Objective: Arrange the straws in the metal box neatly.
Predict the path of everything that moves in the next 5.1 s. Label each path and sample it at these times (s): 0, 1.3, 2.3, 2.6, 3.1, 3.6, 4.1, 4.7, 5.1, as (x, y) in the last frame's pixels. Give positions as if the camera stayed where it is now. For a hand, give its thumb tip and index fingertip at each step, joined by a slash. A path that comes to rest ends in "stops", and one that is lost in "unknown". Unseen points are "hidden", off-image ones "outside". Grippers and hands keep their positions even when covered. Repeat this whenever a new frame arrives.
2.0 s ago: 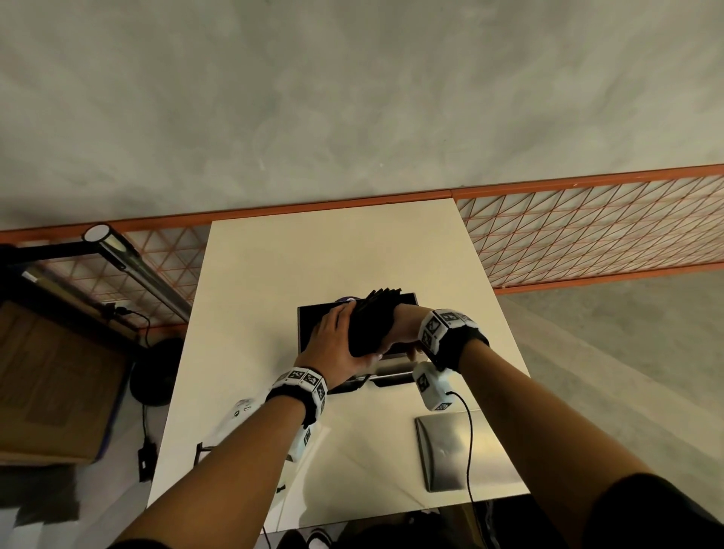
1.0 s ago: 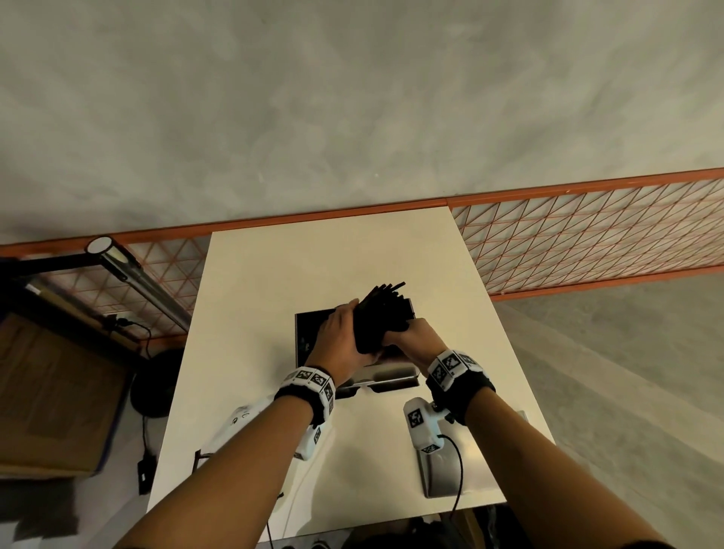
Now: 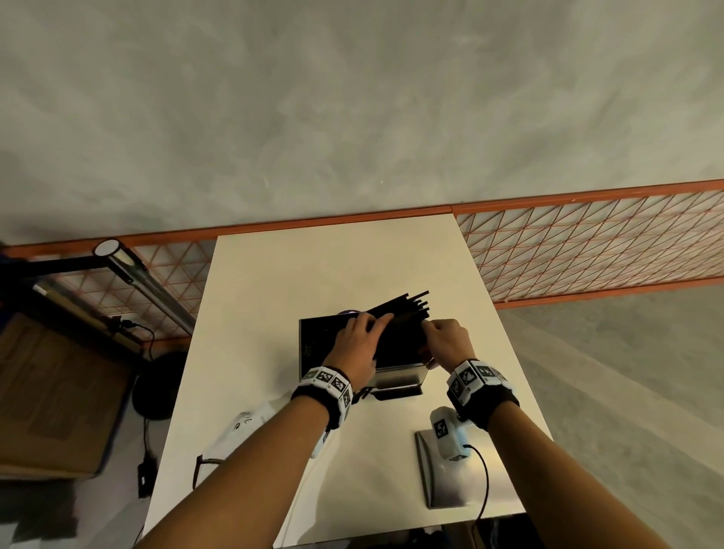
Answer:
bunch of black straws: (394, 327) (383, 334) (378, 334) stops
left hand: (369, 359)/(387, 314) (381, 368)/(356, 313) (380, 371)/(355, 314) (380, 369)/(355, 314) (371, 356)/(359, 314) (361, 348)/(358, 311) (361, 349)/(358, 311) (358, 351)/(357, 311) (367, 354)/(365, 315)
right hand: (425, 325)/(419, 345) (395, 359)/(402, 346) (391, 363)/(384, 355) (393, 356)/(382, 355) (381, 333)/(376, 341) (388, 360)/(389, 368) (381, 385)/(376, 361) (382, 361)/(378, 363) (386, 345)/(384, 349)

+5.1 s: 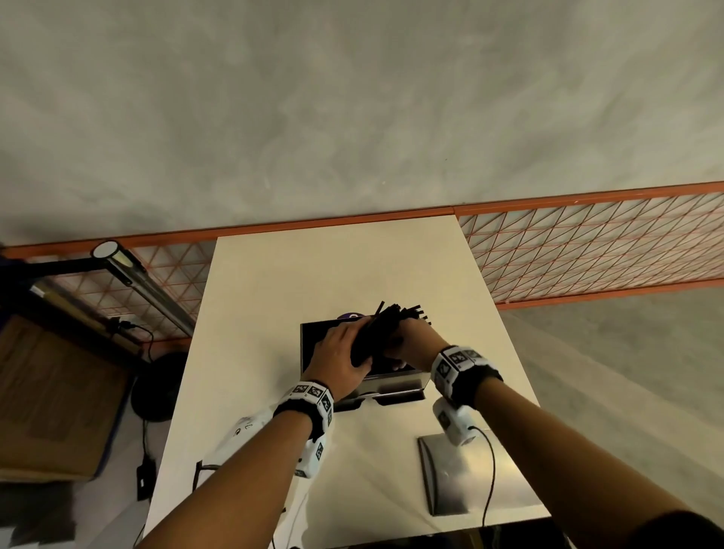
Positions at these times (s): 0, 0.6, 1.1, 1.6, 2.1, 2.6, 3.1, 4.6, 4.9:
bunch of black straws: (379, 333) (381, 338) (381, 341) (379, 342) (369, 345) (366, 351) (365, 361) (368, 374) (369, 372)
left hand: (369, 359)/(368, 319) (386, 369)/(370, 326) (372, 361)/(375, 321) (395, 368)/(377, 319) (382, 374)/(370, 327) (384, 387)/(363, 331) (380, 399)/(366, 344) (379, 407)/(366, 362) (378, 405)/(366, 363)
right hand: (389, 350)/(387, 353) (399, 348)/(385, 342) (404, 335)/(401, 331) (399, 318)/(402, 313) (386, 333)/(391, 323) (377, 357)/(380, 351) (380, 377)/(386, 368) (378, 349)/(378, 345) (373, 349)/(372, 354)

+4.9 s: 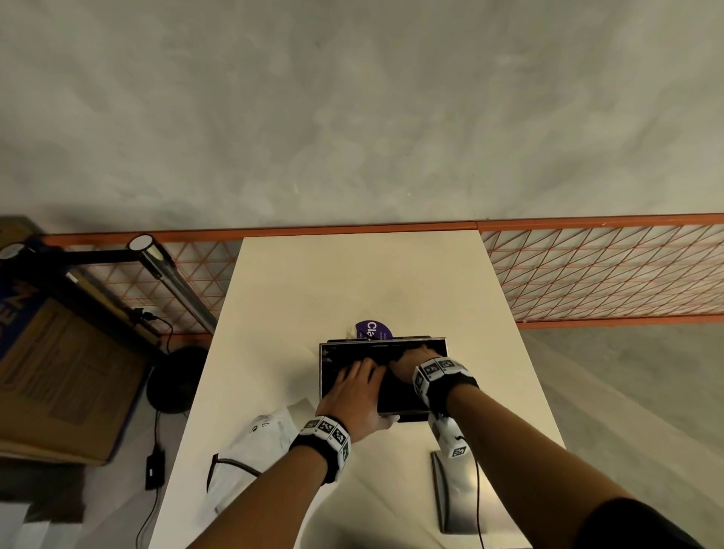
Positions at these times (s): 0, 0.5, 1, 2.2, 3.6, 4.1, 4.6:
bunch of black straws: (387, 381) (388, 381) (388, 379) (386, 367) (400, 355) (410, 352) (416, 347)
left hand: (395, 415)/(384, 372) (394, 417)/(384, 371) (394, 415)/(381, 370) (403, 402)/(380, 358) (417, 377)/(405, 331) (425, 370)/(413, 332) (415, 356)/(407, 335)
right hand: (392, 359)/(390, 364) (377, 358)/(388, 366) (378, 362)/(386, 360) (399, 355)/(399, 349) (417, 350)/(416, 353) (434, 342)/(423, 342) (439, 306)/(436, 311)

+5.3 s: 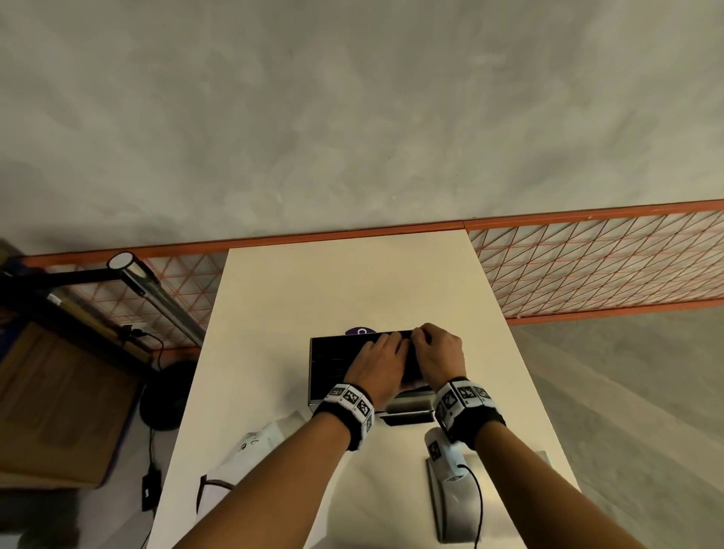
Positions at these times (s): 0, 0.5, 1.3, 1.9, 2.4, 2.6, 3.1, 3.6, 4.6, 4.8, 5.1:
bunch of black straws: (373, 359) (379, 362) (377, 371) (380, 395) (380, 396) (379, 394) (379, 393) (377, 383) (380, 367) stops
open metal box: (372, 378) (371, 378) (372, 381) (374, 393) (374, 394) (374, 392) (374, 391) (374, 387) (373, 379) stops
left hand: (416, 374)/(407, 346) (391, 386)/(378, 349) (387, 410)/(377, 355) (386, 431)/(372, 389) (387, 433)/(371, 392) (387, 430)/(371, 389) (387, 427)/(370, 384) (387, 420)/(369, 375) (396, 397)/(371, 349) (397, 394)/(376, 351) (394, 386)/(374, 357)
right hand: (419, 332)/(418, 346) (401, 353)/(400, 351) (398, 358)/(399, 358) (382, 370)/(381, 362) (377, 371)/(376, 361) (383, 373)/(381, 356) (376, 371)/(379, 359) (385, 366)/(387, 366) (402, 367)/(389, 354) (399, 370)/(376, 354) (407, 353)/(396, 340)

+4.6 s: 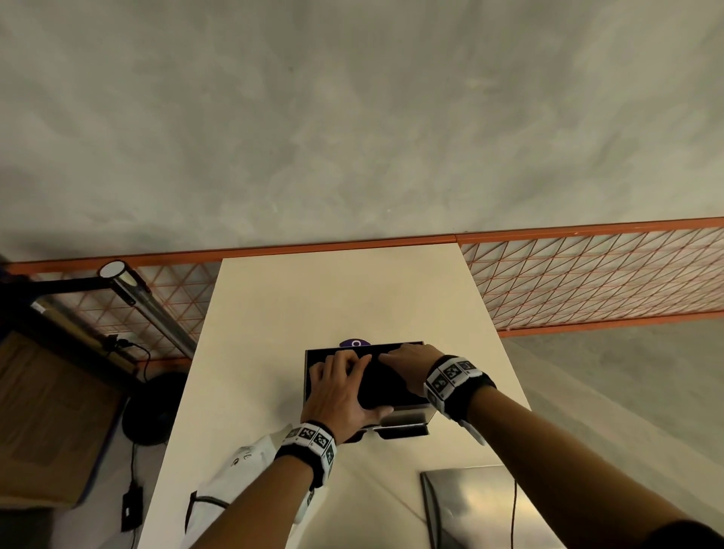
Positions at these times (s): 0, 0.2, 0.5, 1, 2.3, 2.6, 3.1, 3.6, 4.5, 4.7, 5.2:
bunch of black straws: (376, 379) (376, 379) (376, 377) (374, 373) (371, 396) (368, 398) (370, 405) (373, 411) (371, 402) (373, 391) (369, 395)
left hand: (392, 410)/(367, 361) (393, 407)/(371, 363) (390, 398)/(369, 369) (396, 396)/(380, 368) (393, 443)/(374, 369) (385, 446)/(376, 372) (393, 440)/(369, 384) (386, 447)/(370, 392) (387, 437)/(372, 382) (387, 424)/(368, 374) (377, 433)/(367, 377)
right hand: (398, 379)/(384, 366) (395, 382)/(372, 366) (403, 366)/(392, 353) (394, 363)/(395, 355) (381, 413)/(386, 410) (378, 418)/(382, 410) (377, 379)/(374, 380) (370, 380)/(368, 376) (378, 393)/(383, 390) (397, 394)/(400, 393) (384, 389)/(387, 390)

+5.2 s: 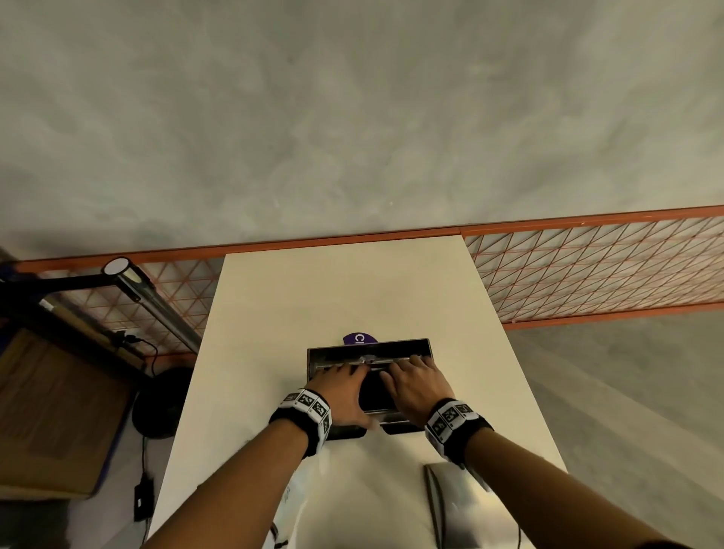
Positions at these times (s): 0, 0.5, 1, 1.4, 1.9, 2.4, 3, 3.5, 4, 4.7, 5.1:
bunch of black straws: (372, 388) (374, 400) (376, 413) (376, 411) (376, 408) (374, 406) (373, 397) stops
open metal box: (371, 388) (372, 393) (374, 403) (374, 402) (374, 401) (373, 397) stops
left hand: (380, 427)/(370, 371) (380, 435)/(369, 380) (378, 449)/(369, 396) (384, 442)/(370, 393) (376, 438)/(369, 390) (379, 443)/(367, 395) (382, 433)/(370, 387) (380, 439)/(365, 403) (381, 438)/(371, 390) (381, 438)/(370, 396) (382, 435)/(373, 384)
right hand: (387, 383)/(390, 383) (372, 427)/(377, 376) (386, 457)/(376, 393) (373, 445)/(377, 391) (369, 442)/(371, 384) (386, 444)/(380, 393) (390, 438)/(384, 392) (391, 451)/(386, 409) (395, 452)/(385, 402) (393, 435)/(384, 396) (392, 438)/(381, 390)

